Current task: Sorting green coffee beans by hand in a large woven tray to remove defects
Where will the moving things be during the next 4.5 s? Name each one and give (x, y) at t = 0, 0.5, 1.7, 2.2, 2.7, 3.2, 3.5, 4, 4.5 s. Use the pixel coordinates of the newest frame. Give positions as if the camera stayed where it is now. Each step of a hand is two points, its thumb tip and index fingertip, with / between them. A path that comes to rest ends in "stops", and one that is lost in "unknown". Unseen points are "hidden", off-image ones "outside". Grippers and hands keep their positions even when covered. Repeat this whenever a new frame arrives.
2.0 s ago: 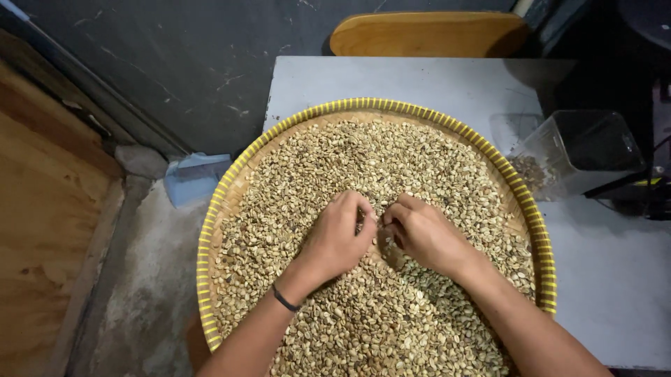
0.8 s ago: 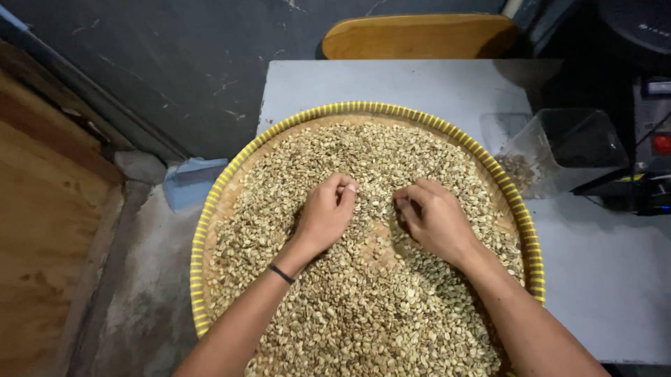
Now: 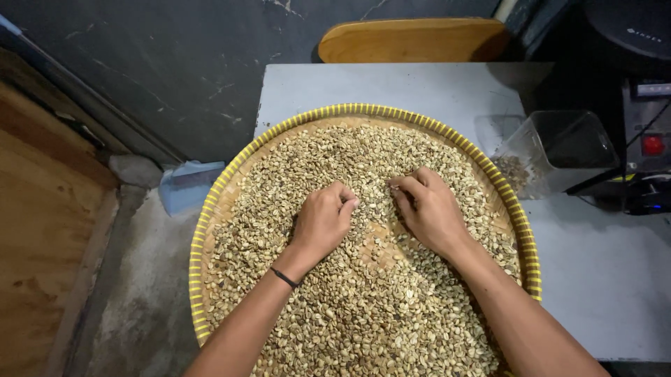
small bunch of defective coffee beans: (338, 208) (335, 210) hidden (335, 212) (341, 211) (345, 214) (347, 216) (350, 219) hidden
left hand: (355, 208)/(354, 207) (338, 192)/(347, 191) (368, 230)/(373, 230) (335, 189)/(344, 195) (353, 217)/(360, 212) (351, 213)/(352, 214) (358, 220)/(371, 218) (358, 222)/(360, 220) (355, 222)/(356, 222)
right hand: (398, 198)/(394, 188) (391, 211)/(387, 201) (401, 218)/(394, 216) (378, 224)/(377, 219) (404, 196)/(397, 197) (394, 214)/(383, 214) (383, 228)/(377, 225) (399, 207)/(397, 209) (391, 222)/(378, 217)

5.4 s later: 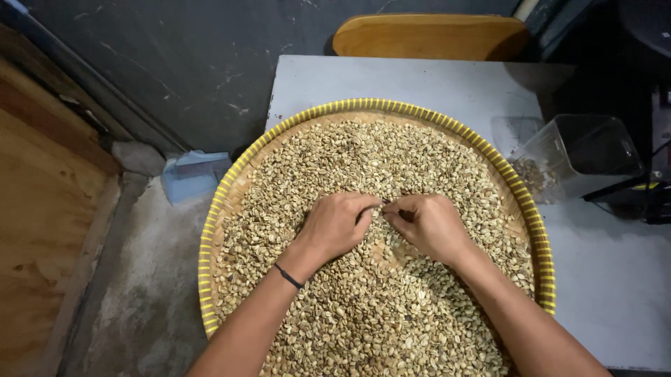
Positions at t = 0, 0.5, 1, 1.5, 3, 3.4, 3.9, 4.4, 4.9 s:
small bunch of defective coffee beans: hidden hidden (369, 212) hidden hidden hidden hidden hidden (392, 232)
small bunch of defective coffee beans: hidden hidden (422, 208) (419, 222) hidden hidden hidden (456, 233) (449, 243)
left hand: (364, 215)/(378, 212) (375, 214)/(378, 212) (375, 213)/(376, 218) (350, 180)/(364, 191) (369, 200)/(368, 207) (360, 185)/(369, 192) (389, 219)/(397, 220) (407, 240)/(413, 236) (403, 234)/(400, 237)
right hand: (391, 221)/(387, 220) (399, 235)/(397, 229) (412, 223)/(401, 215) (405, 229)/(399, 223) (416, 206)/(402, 199) (407, 210)/(402, 203) (435, 191)/(427, 198) (444, 245)/(432, 238) (436, 250)/(426, 244)

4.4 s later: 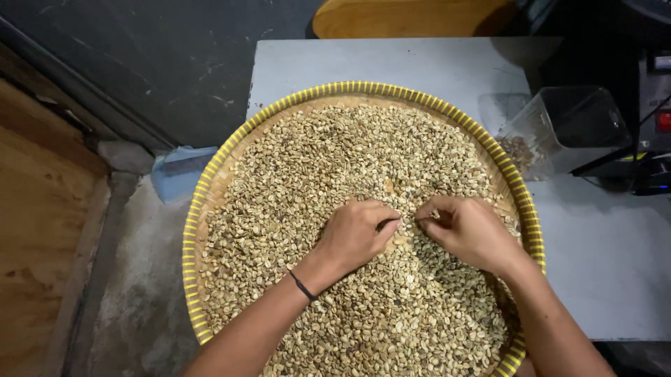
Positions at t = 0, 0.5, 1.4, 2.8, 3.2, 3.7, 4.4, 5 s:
small bunch of defective coffee beans: hidden (377, 220) (362, 213) hidden hidden hidden hidden hidden
small bunch of defective coffee beans: (441, 218) (435, 228) hidden hidden hidden hidden hidden (444, 238)
left hand: (393, 228)/(399, 224) (388, 222)/(386, 226) (373, 190)/(373, 202) (375, 215)/(389, 203) (374, 217)/(375, 217) (361, 206)/(361, 203) (391, 234)/(391, 229) (374, 220)/(369, 221)
right hand: (429, 231)/(418, 224) (422, 237)/(412, 231) (435, 199)/(418, 200) (418, 203)/(417, 205) (422, 213)/(407, 211) (396, 211)/(384, 211) (435, 201)/(439, 214) (424, 246)/(420, 255)

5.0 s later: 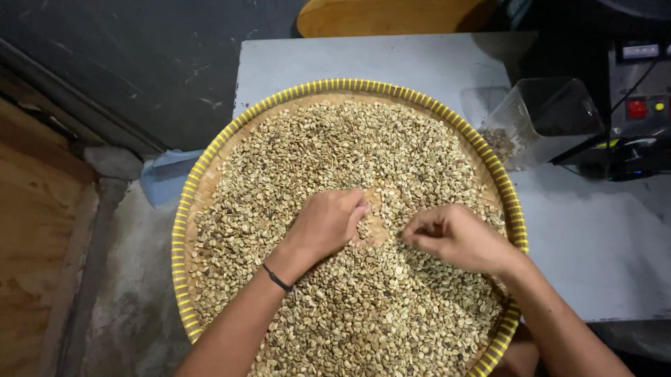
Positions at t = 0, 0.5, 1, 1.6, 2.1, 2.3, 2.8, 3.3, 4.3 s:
small bunch of defective coffee beans: hidden hidden hidden (326, 214) hidden hidden hidden hidden (318, 193)
small bunch of defective coffee beans: (430, 229) (410, 209) (389, 189) (383, 206) hidden hidden hidden hidden hidden
left hand: (362, 214)/(357, 215) (333, 219)/(332, 216) (343, 218)/(348, 212) (328, 223)/(335, 222) (328, 220)/(331, 218) (326, 213)/(337, 210) (337, 223)/(337, 224) (334, 220)/(340, 221) (318, 170)/(329, 176)
right hand: (411, 238)/(407, 247) (401, 230)/(401, 233) (372, 194)/(365, 206) (364, 214)/(351, 212) (359, 219)/(352, 218) (361, 224)/(357, 224) (378, 214)/(369, 208) (372, 217)/(362, 212) (382, 182)/(366, 184)

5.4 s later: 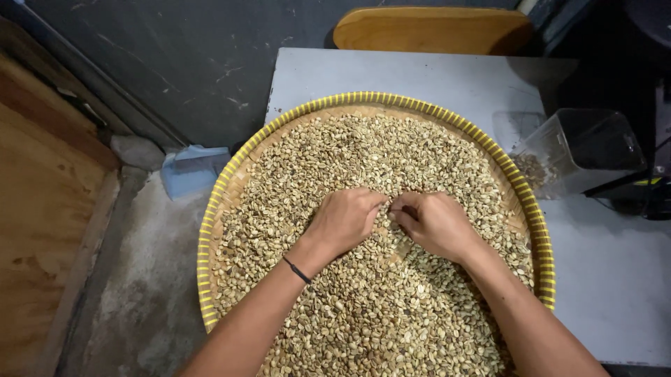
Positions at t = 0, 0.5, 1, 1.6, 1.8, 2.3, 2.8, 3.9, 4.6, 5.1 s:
left hand: (371, 208)/(382, 208) (377, 217)/(378, 220) (374, 214)/(366, 217) (378, 209)/(387, 193) (378, 214)/(377, 213) (382, 220)/(380, 220) (366, 214)/(366, 217) (359, 180)/(368, 187) (361, 232)/(367, 235) (353, 233)/(364, 236)
right hand: (398, 223)/(391, 220) (420, 191)/(408, 190) (386, 194)/(383, 185) (416, 211)/(424, 213) (421, 206)/(423, 204) (403, 213)/(392, 206) (394, 210)/(388, 208) (413, 222)/(404, 225) (415, 203)/(409, 209) (384, 232)/(374, 240)

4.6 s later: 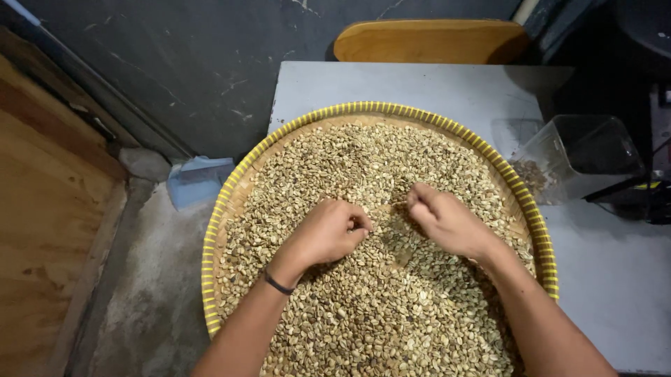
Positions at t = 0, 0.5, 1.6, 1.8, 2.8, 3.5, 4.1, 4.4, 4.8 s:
left hand: (361, 238)/(367, 241) (353, 240)/(364, 243) (357, 230)/(353, 239) (359, 210)/(359, 220) (358, 205)/(367, 211) (353, 227)/(357, 225) (351, 219)/(360, 217) (349, 222)/(359, 218) (355, 238)/(361, 236)
right hand: (414, 209)/(408, 216) (383, 238)/(373, 246) (379, 239)/(370, 237) (377, 243)/(368, 240) (424, 195)/(413, 196) (401, 217)/(383, 203) (400, 205)/(387, 194) (392, 206)/(387, 203) (396, 221)/(386, 218)

